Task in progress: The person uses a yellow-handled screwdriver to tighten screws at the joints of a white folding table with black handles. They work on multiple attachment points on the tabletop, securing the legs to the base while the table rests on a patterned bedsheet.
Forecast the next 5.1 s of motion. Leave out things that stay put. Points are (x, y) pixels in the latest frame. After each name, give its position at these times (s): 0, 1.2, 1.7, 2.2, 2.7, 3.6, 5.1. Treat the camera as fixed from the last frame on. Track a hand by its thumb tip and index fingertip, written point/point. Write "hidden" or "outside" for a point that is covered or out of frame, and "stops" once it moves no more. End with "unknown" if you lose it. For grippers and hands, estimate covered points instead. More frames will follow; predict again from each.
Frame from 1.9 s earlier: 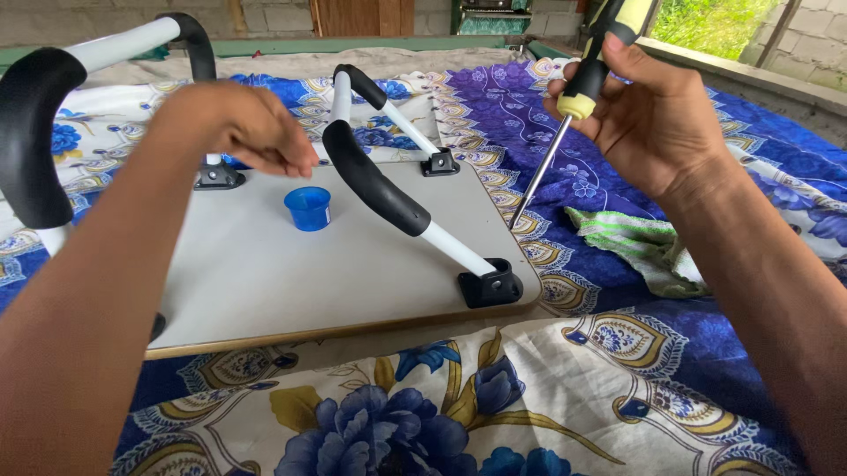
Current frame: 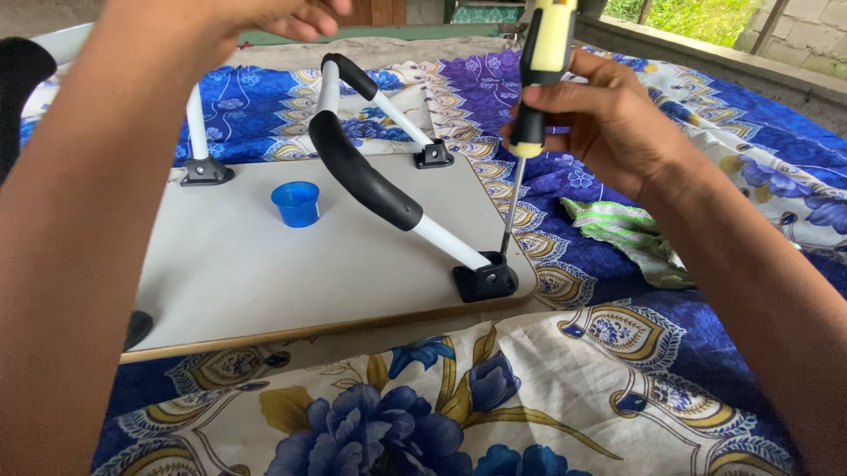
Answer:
yellow and black screwdriver: (528, 128) (524, 139) (518, 138) (514, 137) (513, 137) (504, 136) (516, 138)
left hand: outside/(328, 6) (474, 17)/(462, 21) (534, 34)/(525, 19) (525, 42)/outside (546, 52)/(503, 15) (535, 20)/(512, 24) (566, 27)/(531, 17)
right hand: (528, 95)/(526, 81) (510, 126)/(515, 87) (501, 133)/(505, 88) (492, 134)/(506, 91) (482, 120)/(508, 76) (492, 115)/(502, 80) (516, 100)/(500, 81)

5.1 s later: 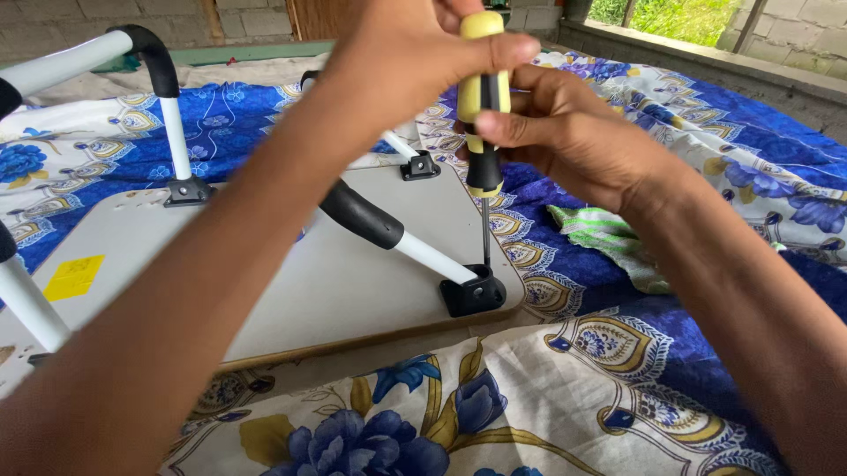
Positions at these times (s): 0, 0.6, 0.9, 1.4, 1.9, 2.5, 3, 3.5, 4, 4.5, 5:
left hand: (524, 46)/(491, 36) (519, 55)/(489, 49) (494, 52)/(495, 50) (527, 49)/(489, 51) (493, 73)/(480, 68) (525, 65)/(470, 62) (480, 71)/(477, 59) (495, 44)/(485, 43) (521, 49)/(488, 56) (480, 49)/(470, 40) (473, 58)/(451, 43)
right hand: (479, 120)/(465, 100) (493, 114)/(475, 91) (482, 102)/(460, 91) (473, 108)/(465, 87) (501, 79)/(471, 92) (477, 117)/(463, 96) (499, 102)/(467, 105) (491, 106)/(479, 97) (480, 112)/(468, 90) (491, 95)/(474, 95) (497, 88)/(476, 101)

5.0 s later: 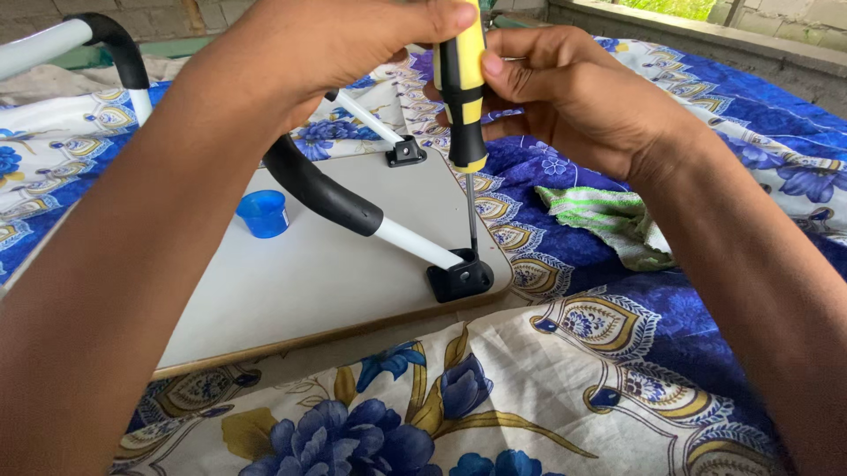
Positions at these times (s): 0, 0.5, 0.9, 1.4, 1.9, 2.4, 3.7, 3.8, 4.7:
left hand: (453, 30)/(432, 16) (469, 15)/(459, 17) (484, 17)/(444, 22) (455, 26)/(446, 23) (472, 8)/(462, 23) (483, 4)/(465, 14) (488, 16)/(463, 20) (464, 19)/(451, 34) (486, 27)/(452, 28)
right hand: (478, 61)/(459, 76) (464, 73)/(451, 70) (454, 89)/(437, 69) (476, 58)/(446, 66) (478, 51)/(465, 72) (472, 69)/(463, 48) (470, 78)/(459, 43) (479, 69)/(461, 58) (471, 80)/(453, 47)

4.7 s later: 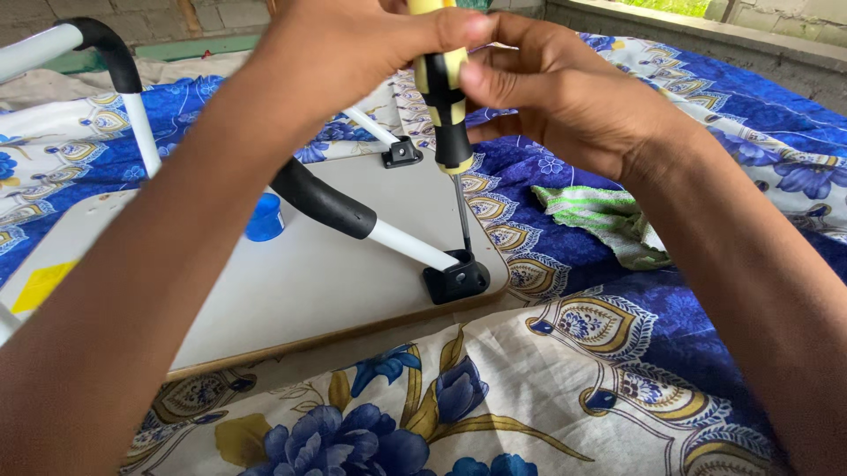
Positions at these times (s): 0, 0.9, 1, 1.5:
yellow and black screwdriver: (450, 130) (465, 123) (472, 113) (512, 58)
small dark screw: hidden (470, 256) (474, 245) (453, 209)
left hand: (475, 26)/(442, 27) (478, 1)/(460, 19) (466, 5)/(436, 36) (449, 181)/(448, 146)
right hand: (460, 79)/(443, 46) (456, 87)/(453, 71) (463, 72)/(461, 62) outside

